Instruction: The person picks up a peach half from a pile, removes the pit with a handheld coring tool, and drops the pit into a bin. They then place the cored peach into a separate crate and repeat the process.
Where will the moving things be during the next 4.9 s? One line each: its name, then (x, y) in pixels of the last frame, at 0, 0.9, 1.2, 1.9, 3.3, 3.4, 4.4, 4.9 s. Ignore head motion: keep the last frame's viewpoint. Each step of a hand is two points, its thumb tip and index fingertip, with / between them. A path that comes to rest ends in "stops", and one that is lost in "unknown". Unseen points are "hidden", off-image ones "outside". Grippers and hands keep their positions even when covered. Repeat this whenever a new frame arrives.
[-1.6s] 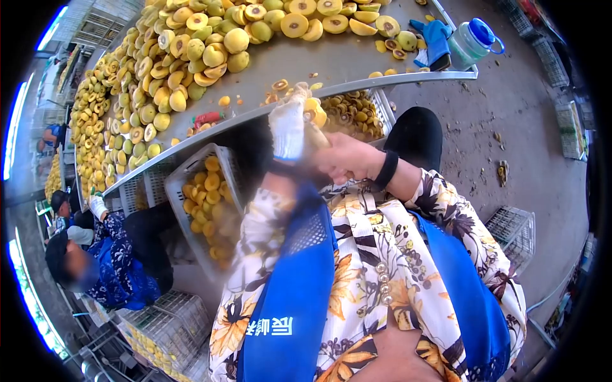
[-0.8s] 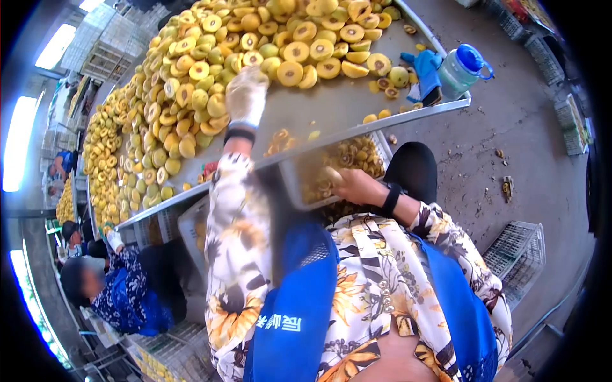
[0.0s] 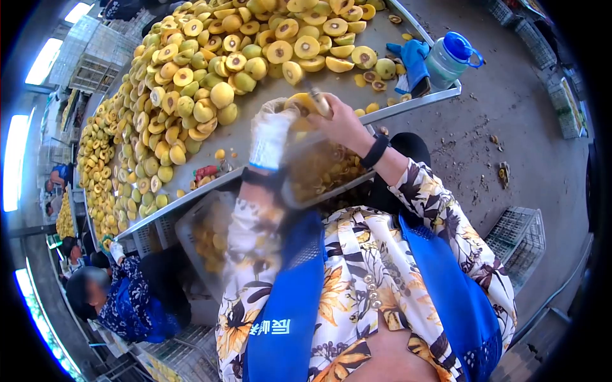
wooden-handled coring tool: (320, 101) (303, 149) (300, 151) (295, 157) (299, 162) (302, 159) (289, 163) (289, 168)
yellow peach half: (302, 104) (295, 133) (290, 138) (290, 136) (292, 137) (292, 140) (288, 144) (291, 147)
left hand: (298, 105)/(294, 107) (273, 116)/(288, 118) (272, 103)/(292, 121) (264, 120)/(278, 121) (260, 134)/(282, 128) (232, 139)/(279, 123) (266, 125)/(278, 131) (260, 129)/(279, 134)
right hand: (309, 115)/(317, 98) (317, 167)/(317, 159) (312, 165)/(312, 156) (295, 180)/(295, 178) (302, 190)/(295, 184) (306, 189)/(300, 184) (289, 185)/(286, 185) (294, 194)/(288, 193)

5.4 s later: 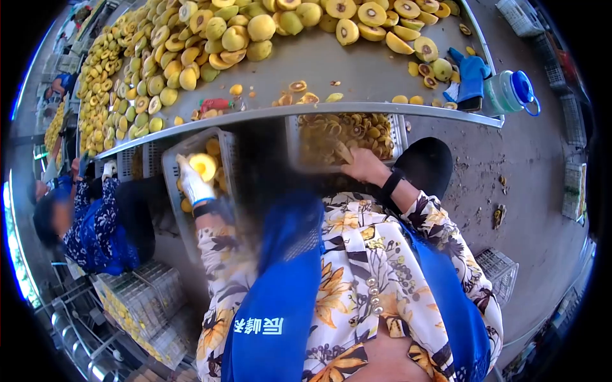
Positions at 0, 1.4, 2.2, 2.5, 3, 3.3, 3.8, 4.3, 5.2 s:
wooden-handled coring tool: (343, 153) (379, 101) (346, 125) (351, 123) (351, 129) (348, 136) (338, 139) (339, 146) (366, 158)
yellow peach half: (347, 32) (347, 95) (336, 109) (340, 102) (344, 109) (339, 113) (337, 115) (316, 108) hidden
left hand: (176, 158)/(192, 152) (332, 93)/(348, 91) (333, 94)/(343, 93) (340, 91)/(342, 86) (344, 90)/(353, 91) (340, 87)/(352, 97) (337, 87)/(352, 98) (310, 89)/(332, 98) (282, 30)/(273, 11)
right hand: (340, 166)/(348, 158) (359, 105)/(361, 102) (351, 154)/(359, 147) (347, 150)/(357, 142) (351, 155)/(356, 147) (341, 159)/(340, 153) (336, 164)/(342, 154) (334, 169)/(333, 165) (362, 172)/(371, 168)

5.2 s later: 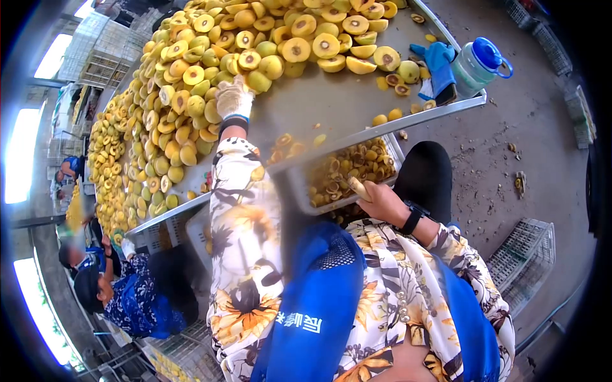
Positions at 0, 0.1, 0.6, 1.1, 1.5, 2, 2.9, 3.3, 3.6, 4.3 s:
wooden-handled coring tool: (359, 188) (361, 181) (318, 150) (322, 152) (323, 166) (318, 174) (334, 188) (351, 183) (342, 125) (315, 155)
yellow peach half: hidden (233, 87) (304, 141) (313, 141) (308, 154) (315, 154) hidden hidden hidden hidden
greenish-yellow peach half: hidden hidden (238, 99) (238, 99) (238, 99) (238, 99) (238, 99) (261, 103) (281, 107) (296, 153)
left hand: (251, 92)/(237, 77) (247, 83)/(237, 82) (281, 126)/(299, 124) (293, 129)/(309, 125) (283, 126)/(308, 131) (295, 135)/(307, 139) (203, 192)/(195, 195) (250, 100)/(238, 82) (290, 114)/(277, 99) (277, 142)/(294, 137)
right hand: (358, 202)/(367, 196) (359, 195)/(368, 188) (326, 173)/(335, 164) (331, 176)/(338, 171) (330, 186)/(331, 179) (320, 200)/(321, 198) (336, 201)/(338, 194) (350, 198)/(351, 190) (333, 139)/(333, 142) (325, 173)/(333, 167)

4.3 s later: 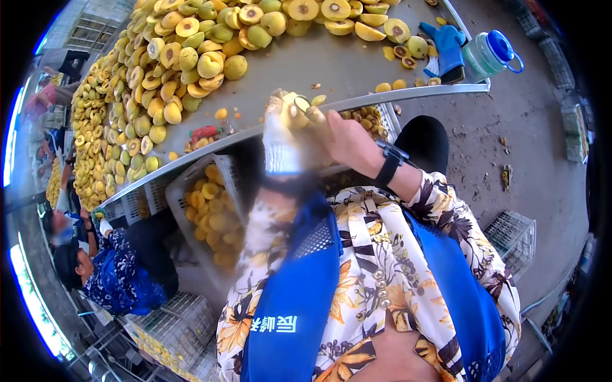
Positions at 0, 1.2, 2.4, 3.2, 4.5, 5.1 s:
wooden-handled coring tool: (314, 115) (311, 141) (315, 156) (319, 162) (310, 121) (304, 130)
greenish-yellow peach half: (295, 110) (302, 123) (309, 132) hidden hidden hidden
yellow peach half: (210, 64) (210, 64) (210, 64) (210, 64) (292, 110) (294, 116)
left hand: (275, 96)/(293, 93) (292, 101)/(304, 101) (299, 105)/(309, 107) (211, 75)/(195, 60) (275, 104)/(281, 96) (270, 101)/(288, 99)
right hand: (322, 135)/(332, 129) (318, 163)/(318, 161) (318, 179)/(315, 175) (322, 176)/(326, 171) (317, 142)/(326, 135) (316, 150)/(322, 142)

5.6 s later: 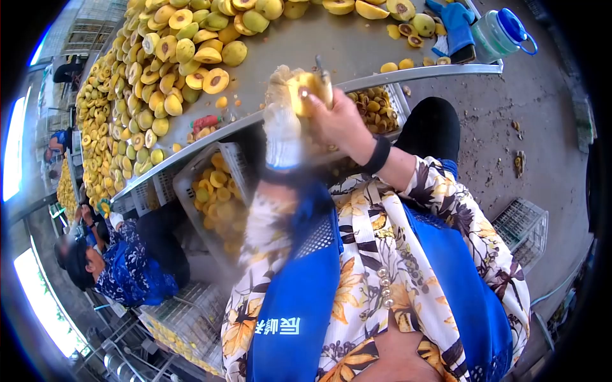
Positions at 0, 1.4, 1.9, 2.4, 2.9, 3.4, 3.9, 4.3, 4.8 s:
wooden-handled coring tool: (324, 85) (314, 128) (309, 132) (329, 147) (338, 144) (299, 87) (310, 114) (315, 126) (311, 137)
yellow peach half: (303, 94) (307, 108) (307, 110) (214, 195) hidden hidden hidden hidden hidden
yellow peach half: (216, 81) (216, 81) (216, 81) (216, 81) (245, 91) (286, 107) (300, 103) (307, 107) (310, 110)
left hand: (265, 85)/(284, 75) (286, 88)/(299, 89) (289, 85)/(302, 88) (196, 174)/(197, 175) (227, 70)/(213, 68) (250, 94)/(277, 86) (257, 95)/(281, 86) (284, 92)/(293, 87) (299, 109)/(297, 94)
right hand: (308, 97)/(312, 100) (314, 151)/(315, 145) (316, 158)/(313, 153) (330, 163)/(337, 155) (334, 156)/(340, 146) (290, 110)/(295, 98) (312, 134)/(326, 123) (322, 144)/(328, 135) (311, 162)/(307, 157)

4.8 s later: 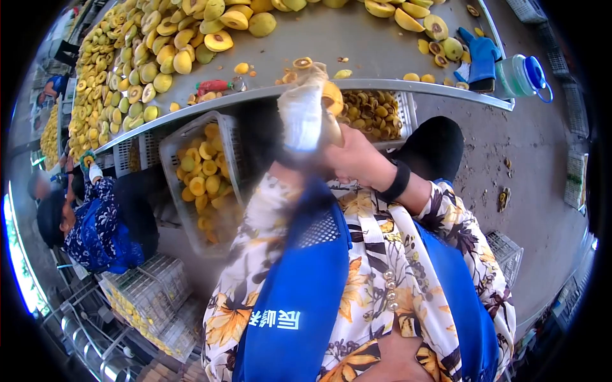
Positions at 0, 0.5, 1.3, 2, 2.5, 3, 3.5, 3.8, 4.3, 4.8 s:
wooden-handled coring tool: (331, 123) (353, 140) (342, 97) (339, 106) (339, 116) (336, 120) (335, 139) (346, 137) (351, 67) (337, 94)
yellow peach half: (218, 41) (218, 41) (264, 64) (329, 95) (333, 94) (325, 88) hidden hidden hidden hidden
yellow peach half: (234, 20) (234, 20) (234, 20) (234, 20) (234, 20) (234, 20) (234, 20) (245, 20) (321, 52) (334, 72)
left hand: (327, 92)/(328, 78) (195, 128)/(195, 134) (255, 65)/(252, 55) (305, 75)/(318, 73) (316, 76)/(324, 80) (295, 74)/(315, 84) (210, 80)/(203, 77) (253, 25)/(234, 18) (309, 46)/(298, 40) (298, 64)/(317, 57)
right hand: (326, 149)/(322, 143) (351, 153)/(354, 149) (331, 117)/(341, 92) (341, 130)/(350, 120) (335, 138)/(337, 133) (334, 151)/(328, 145) (344, 152)/(334, 136) (346, 155)/(354, 147) (337, 82)/(343, 68) (334, 113)/(346, 103)

